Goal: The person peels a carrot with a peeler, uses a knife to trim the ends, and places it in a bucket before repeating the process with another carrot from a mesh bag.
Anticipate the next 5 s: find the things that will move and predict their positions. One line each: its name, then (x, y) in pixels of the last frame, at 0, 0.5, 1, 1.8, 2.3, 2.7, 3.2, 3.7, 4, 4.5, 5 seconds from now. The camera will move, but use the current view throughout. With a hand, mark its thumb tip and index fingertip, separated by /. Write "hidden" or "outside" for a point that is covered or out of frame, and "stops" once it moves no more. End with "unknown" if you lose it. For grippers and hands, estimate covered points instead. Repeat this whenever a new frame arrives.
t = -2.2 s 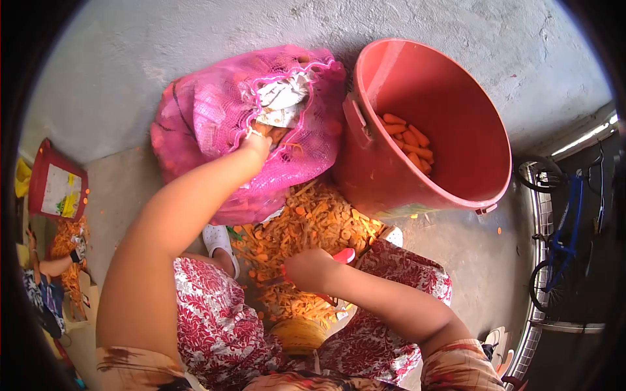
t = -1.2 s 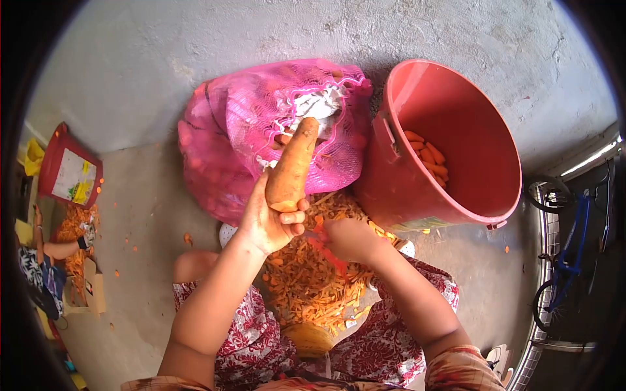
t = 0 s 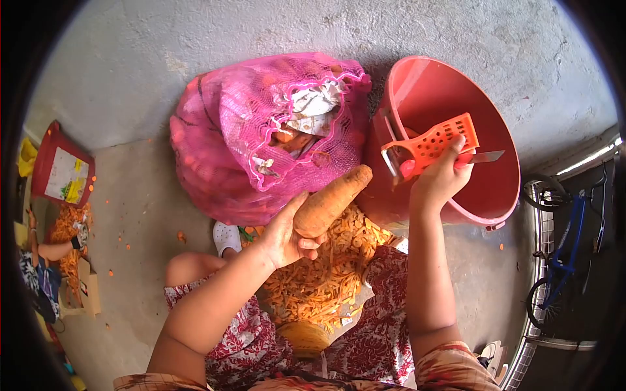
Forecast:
large carrot: (331, 202) (334, 203) (321, 214) (319, 213) (325, 210) (317, 225) (327, 219) (320, 226) (313, 227) (319, 211) (327, 224)
orange peeler with grater holes: (432, 145) (425, 145) (338, 177) (347, 172) (385, 152) (331, 184) (379, 153) (371, 163) (328, 186) (373, 166) (384, 155)
red-handled knife: (462, 159) (458, 153) (380, 166) (390, 160) (426, 144) (373, 171) (416, 147) (416, 154) (370, 173) (418, 162) (417, 143)
left hand: (300, 191)/(333, 215) (303, 194)/(328, 212) (303, 178)/(336, 202) (309, 184)/(340, 204) (313, 191)/(341, 213) (308, 183)/(340, 204) (313, 193)/(340, 214) (310, 191)/(342, 210) (305, 181)/(338, 197) (306, 191)/(334, 208) (310, 196)/(342, 215)
right hand: (459, 136)/(448, 137) (452, 132)/(444, 130) (353, 151)/(356, 160) (363, 147)/(365, 157) (409, 133)/(404, 144) (346, 159)/(349, 164) (403, 134)/(397, 134) (396, 137)/(386, 140) (340, 163)/(349, 171) (394, 145)/(389, 152) (400, 136)/(393, 146)

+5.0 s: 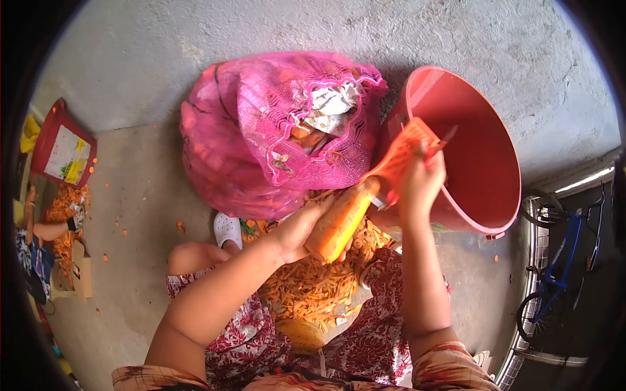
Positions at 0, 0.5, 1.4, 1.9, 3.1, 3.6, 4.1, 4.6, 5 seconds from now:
large carrot: (342, 221) (329, 231) (327, 232) (335, 221) (333, 231) (331, 224) (328, 231) (335, 223) (330, 238)
orange peeler with grater holes: (401, 159) (349, 190) (344, 191) (398, 157) (357, 181) (366, 172) (362, 179) (421, 153) (356, 185)
red-handled knife: (433, 151) (387, 172) (377, 175) (438, 152) (400, 166) (408, 157) (406, 167) (454, 151) (398, 179)
right hand: (417, 143)/(410, 151) (360, 164)/(364, 171) (353, 167)/(359, 170) (420, 140)/(412, 140) (372, 158)/(371, 160) (385, 149)/(383, 160) (377, 154)/(377, 162) (448, 136)/(438, 147) (381, 159)/(387, 169)

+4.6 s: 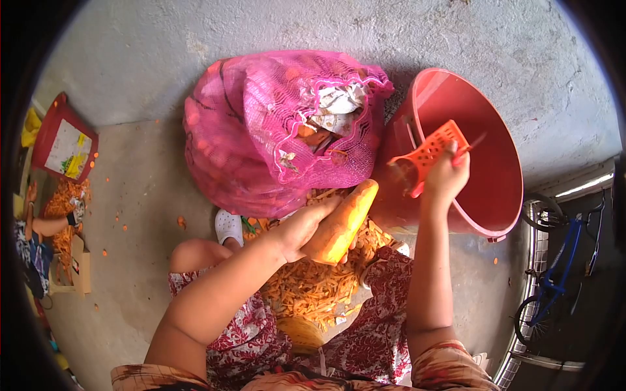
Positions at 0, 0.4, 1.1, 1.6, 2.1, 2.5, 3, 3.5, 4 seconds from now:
large carrot: (341, 223) (337, 238) (341, 219) (329, 215) (333, 233) (341, 228) (331, 230) (344, 225) (333, 233)
orange peeler with grater holes: (427, 154) (364, 185) (395, 164) (369, 176) (351, 193) (428, 155) (347, 191) (398, 162) (354, 194)
red-handled knife: (460, 153) (406, 180) (432, 157) (415, 169) (394, 182) (462, 153) (387, 181) (431, 153) (399, 187)
left hand: (334, 193)/(358, 220) (340, 198)/(362, 216) (335, 190)/(360, 211) (329, 185)/(357, 202) (332, 186)/(359, 198) (339, 200)/(356, 212) (330, 186)/(354, 202) (342, 200)/(364, 215) (336, 191)/(362, 203)
right hand: (454, 139)/(444, 150) (390, 160)/(395, 170) (418, 144)/(412, 155) (388, 154)/(385, 158) (364, 168)/(366, 174) (451, 140)/(443, 153) (358, 167)/(367, 182) (416, 143)/(415, 153) (367, 169)/(374, 179)

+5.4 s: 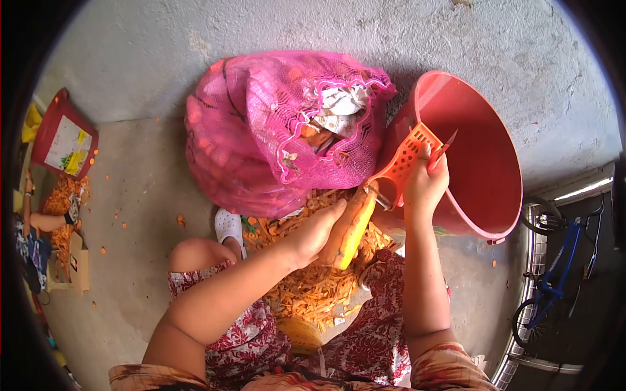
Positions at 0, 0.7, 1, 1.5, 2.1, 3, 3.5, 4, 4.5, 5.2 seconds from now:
large carrot: (349, 226) (335, 212) (335, 236) (351, 232) (335, 240) (337, 236) (347, 230) (345, 228) (352, 244) (343, 226)
orange peeler with grater holes: (405, 162) (377, 181) (353, 197) (436, 160) (348, 201) (359, 201) (419, 164) (439, 165) (449, 165) (438, 166)
red-handled knife: (438, 154) (423, 179) (393, 194) (470, 161) (380, 198) (400, 186) (455, 162) (477, 170) (483, 171) (474, 175)
left hand: (342, 197)/(363, 214) (336, 188)/(359, 198) (334, 186)/(356, 193) (345, 210)/(365, 225) (333, 187)/(356, 195) (338, 190)/(362, 198) (342, 202)/(361, 212) (342, 201)/(364, 222) (351, 212)/(368, 239) (337, 198)/(362, 217)
right hand: (424, 144)/(418, 154) (398, 159)/(397, 165) (366, 176)/(375, 188) (459, 146)/(449, 149) (361, 177)/(367, 185) (373, 173)/(370, 175) (444, 146)/(434, 149) (467, 153)/(457, 152) (476, 154)/(464, 161) (465, 153)/(454, 153)

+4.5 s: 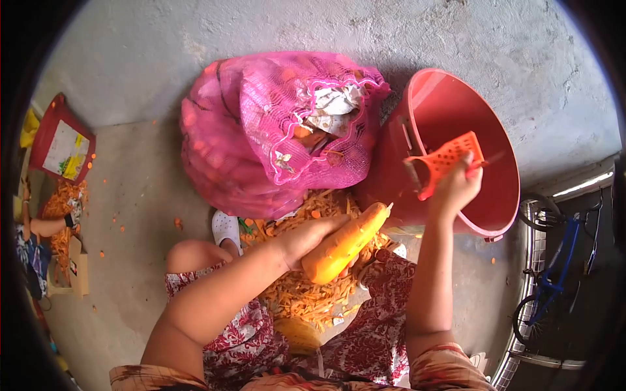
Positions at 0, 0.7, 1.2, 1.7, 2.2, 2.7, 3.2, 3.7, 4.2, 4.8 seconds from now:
large carrot: (345, 243) (336, 226) (328, 246) (335, 229) (337, 231) (334, 230) (333, 225) (301, 180) (304, 177) (321, 195)
orange peeler with grater holes: (443, 162) (430, 163) (351, 204) (392, 173) (405, 166) (421, 162) (410, 159) (360, 198) (343, 215) (342, 226)
red-handled knife: (477, 167) (468, 171) (391, 205) (432, 173) (441, 159) (464, 162) (444, 157) (381, 174) (356, 194) (355, 206)
left hand: (344, 212)/(362, 238) (330, 197)/(355, 217) (342, 203)/(360, 211) (330, 200)/(352, 217) (332, 198)/(357, 220) (330, 201)/(348, 220) (328, 196)/(352, 211) (319, 178)/(314, 170) (314, 190)/(301, 171) (322, 204)/(315, 178)
right hand: (470, 151)/(458, 158) (458, 150)/(447, 150) (365, 182)/(367, 187) (416, 154)/(409, 152) (425, 149)/(418, 153) (451, 144)/(440, 147) (433, 144)/(428, 155) (364, 170)/(359, 174) (346, 195)/(351, 197) (343, 208)/(349, 205)

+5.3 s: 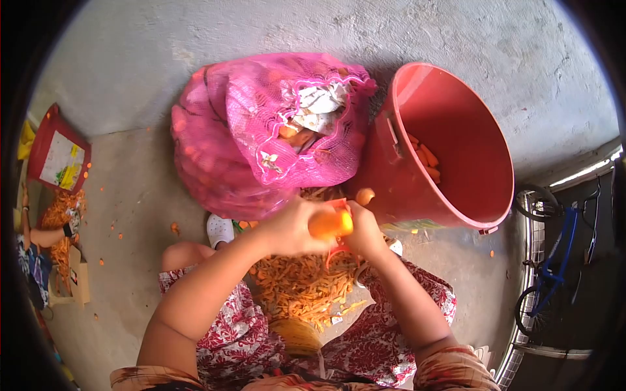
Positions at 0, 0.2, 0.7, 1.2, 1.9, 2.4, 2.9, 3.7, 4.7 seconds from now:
large carrot: (327, 225) (333, 231) (345, 232) (332, 214) (313, 199) (314, 202) (318, 212) (319, 219) (317, 206)
orange peeler with grater holes: (338, 246) (338, 263) (334, 266) (347, 213) (335, 238) (332, 243) (330, 251) (328, 257) (344, 232)
red-handled knife: hidden hidden hidden (360, 206) (341, 214) (338, 219) (338, 224) (337, 229) (352, 209)
left hand: (333, 245)/(331, 231) (344, 254)/(344, 234) (355, 248)/(364, 220) (339, 239)/(333, 199) (308, 217)/(305, 184) (309, 215)/(309, 186) (308, 226)/(313, 196) (309, 235)/(318, 207) (314, 221)/(316, 189)
right hand: (337, 214)/(339, 211) (328, 229)/(332, 221) (329, 224)/(323, 213) (347, 203)/(346, 203) (335, 223)/(344, 227) (332, 228)/(335, 225) (327, 230)/(333, 230) (327, 236)/(328, 235) (345, 213)/(347, 212)

